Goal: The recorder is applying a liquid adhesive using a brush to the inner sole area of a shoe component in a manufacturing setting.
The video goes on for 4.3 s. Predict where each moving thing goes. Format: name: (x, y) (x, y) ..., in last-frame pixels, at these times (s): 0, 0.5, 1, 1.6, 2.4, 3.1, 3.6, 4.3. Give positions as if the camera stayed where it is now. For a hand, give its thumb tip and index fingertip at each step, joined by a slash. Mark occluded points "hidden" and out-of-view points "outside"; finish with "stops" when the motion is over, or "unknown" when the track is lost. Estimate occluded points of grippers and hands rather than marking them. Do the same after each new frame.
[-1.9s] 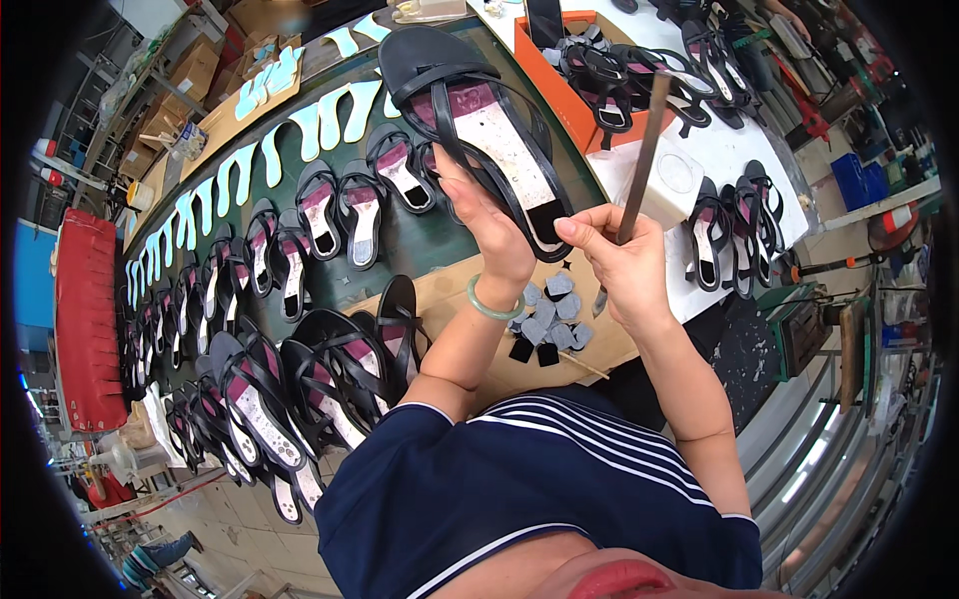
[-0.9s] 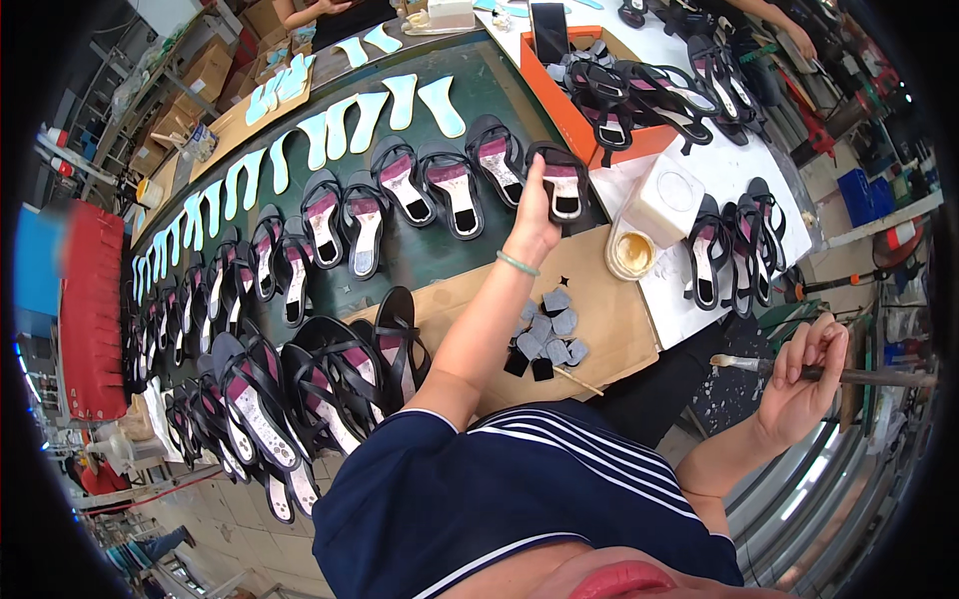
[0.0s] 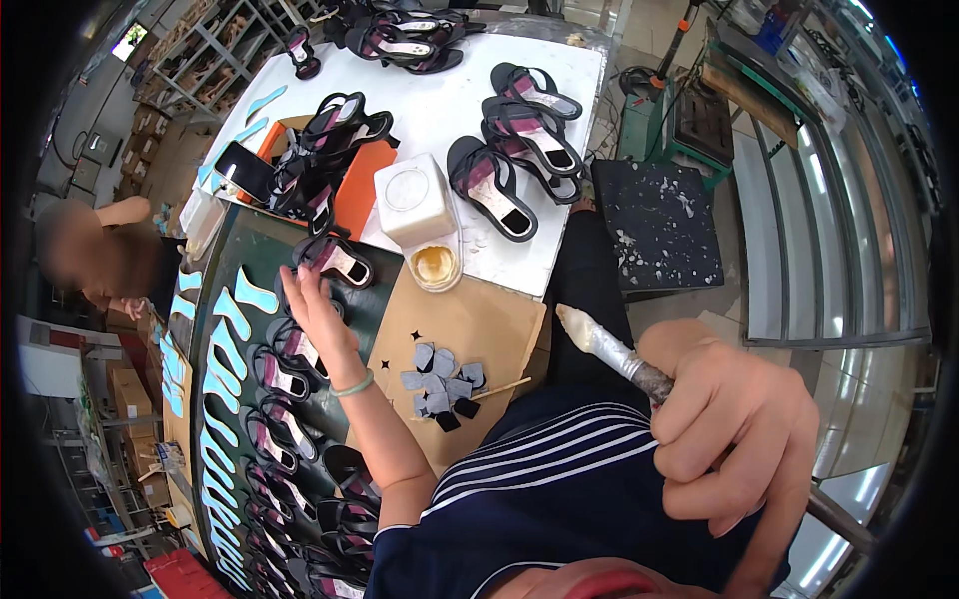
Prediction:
long-handled glue brush: (704, 419) (791, 215) (722, 173) (721, 172) (703, 162) (715, 169) (710, 165) (551, 186)
bunch of black strappy sandals: (405, 49) (405, 49) (402, 58) (417, 92) (420, 101) stops
black sandal with bare white insole: (405, 25) (405, 25) (405, 25) (405, 25) (377, 52) (403, 80) (378, 78) (147, 221)
black strappy sandal: hidden hidden (444, 25) (444, 25) (411, 37) (435, 58) stops
left hand: (298, 270)/(288, 266) (479, 106)/(460, 106) (397, 52)/(381, 80) (403, 81)/(393, 93) (418, 51)/(398, 36) (475, 62)/(446, 57) (401, 62)/(400, 65) (110, 221)/(115, 198)
right hand: (704, 517)/(718, 594) (855, 232)/(854, 194) (763, 171)/(753, 152) (759, 169)/(747, 150) (739, 150)/(725, 137) (752, 162)/(740, 147) (750, 158)/(740, 144) (525, 190)/(510, 187)

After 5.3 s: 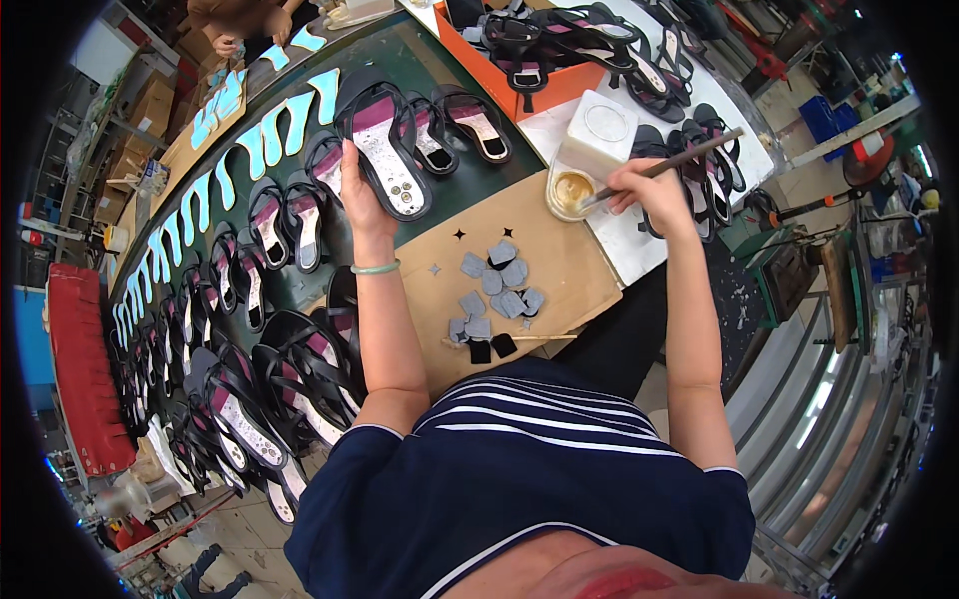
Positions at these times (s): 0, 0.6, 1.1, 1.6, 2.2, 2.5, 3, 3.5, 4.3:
long-handled glue brush: (659, 168) (688, 215) (614, 211) (588, 197) (596, 185) (604, 176) (604, 172) (597, 175) (607, 151)
black sandal with bare white insole: (382, 147) (461, 146) (503, 154) (509, 152) (507, 151) stops
left hand: (344, 151)/(382, 133) (399, 138)/(443, 111) (445, 139)/(492, 112) (449, 141)/(506, 116) (450, 143)/(498, 117) (456, 142)/(481, 115) (451, 138)/(479, 111) (438, 140)/(484, 112) (434, 136)/(487, 107)
right hand: (618, 177)/(613, 180) (705, 220)/(684, 199) (566, 181)/(562, 163) (558, 155)/(557, 132) (562, 144)/(558, 127) (565, 139)/(561, 125) (559, 139)/(554, 123) (548, 141)/(541, 124) (559, 138)/(546, 119)

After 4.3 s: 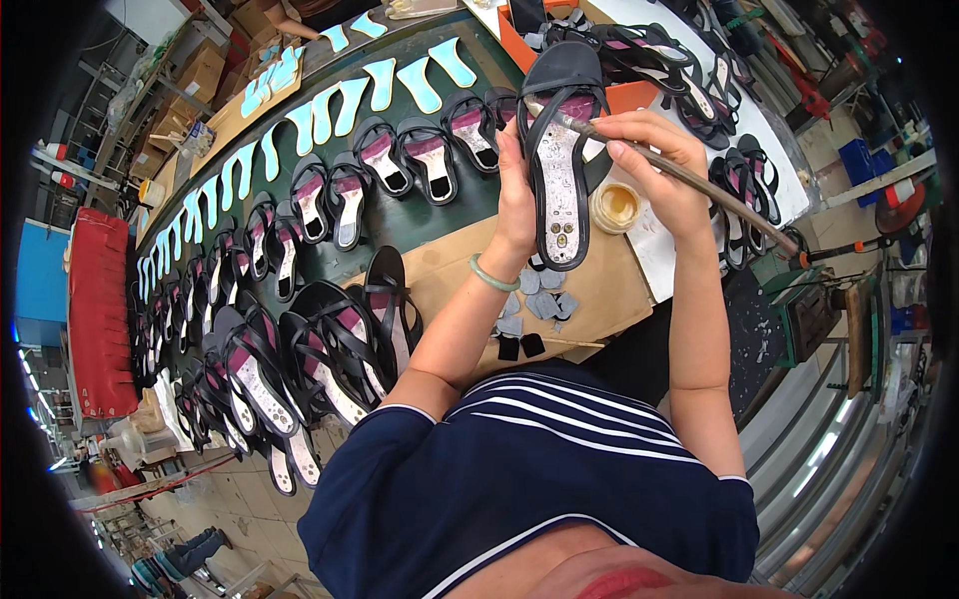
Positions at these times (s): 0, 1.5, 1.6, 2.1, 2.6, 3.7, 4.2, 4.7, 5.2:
long-handled glue brush: (659, 165) (637, 185) (637, 185) (619, 178) (565, 193) (557, 225) (564, 260) (583, 288) (654, 244)
black sandal with bare white insole: (559, 153) (548, 137) (549, 136) (545, 130) (515, 114) (498, 121) (501, 128) (510, 127) (521, 142)
left hand: (498, 129)/(550, 109) (487, 116)/(549, 96) (489, 116)/(547, 95) (485, 124)/(529, 94) (478, 152)/(498, 111) (479, 180)/(471, 135) (470, 178)/(468, 133) (483, 187)/(462, 126) (460, 141)/(495, 110)
right hand: (616, 146)/(605, 127) (601, 144)/(602, 125) (602, 142)/(603, 123) (589, 137)/(597, 121) (548, 142)/(562, 120) (537, 167)/(552, 156) (542, 196)/(549, 186) (561, 232)/(563, 216) (605, 207)/(605, 188)

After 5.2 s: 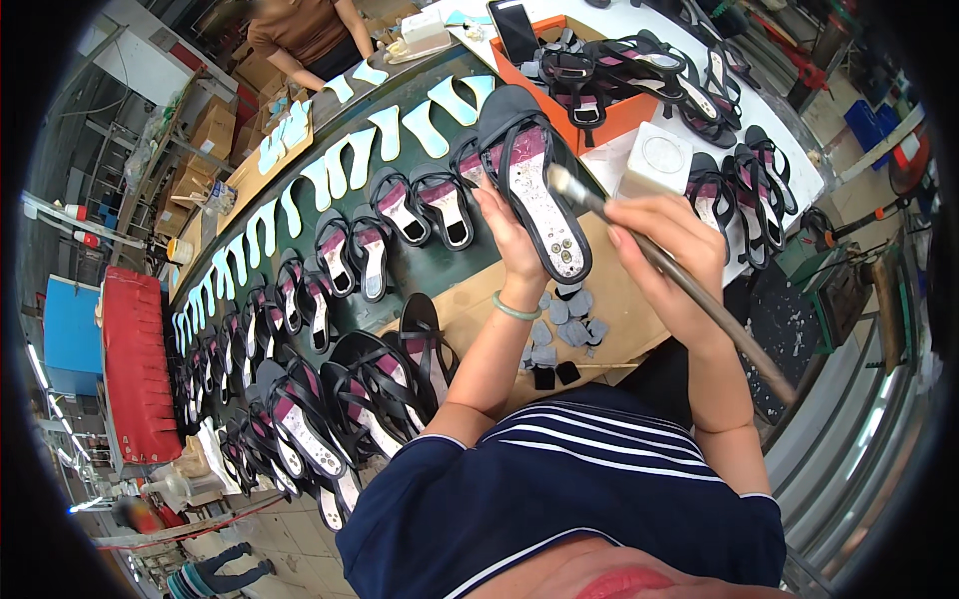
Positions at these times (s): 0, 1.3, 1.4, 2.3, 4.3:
long-handled glue brush: (667, 270) (670, 156) (667, 146) (666, 168) (687, 199)
black sandal with bare white insole: (530, 180) (550, 187) (554, 189) (549, 188) (657, 237)
left hand: (472, 188)/(501, 151) (474, 174)/(527, 145) (477, 176)/(532, 148) (473, 173)/(525, 143) (627, 131)/(678, 144)
right hand: (615, 239)/(613, 221) (612, 167)/(601, 160) (614, 160)/(601, 152) (607, 181)/(599, 174) (682, 249)/(653, 258)

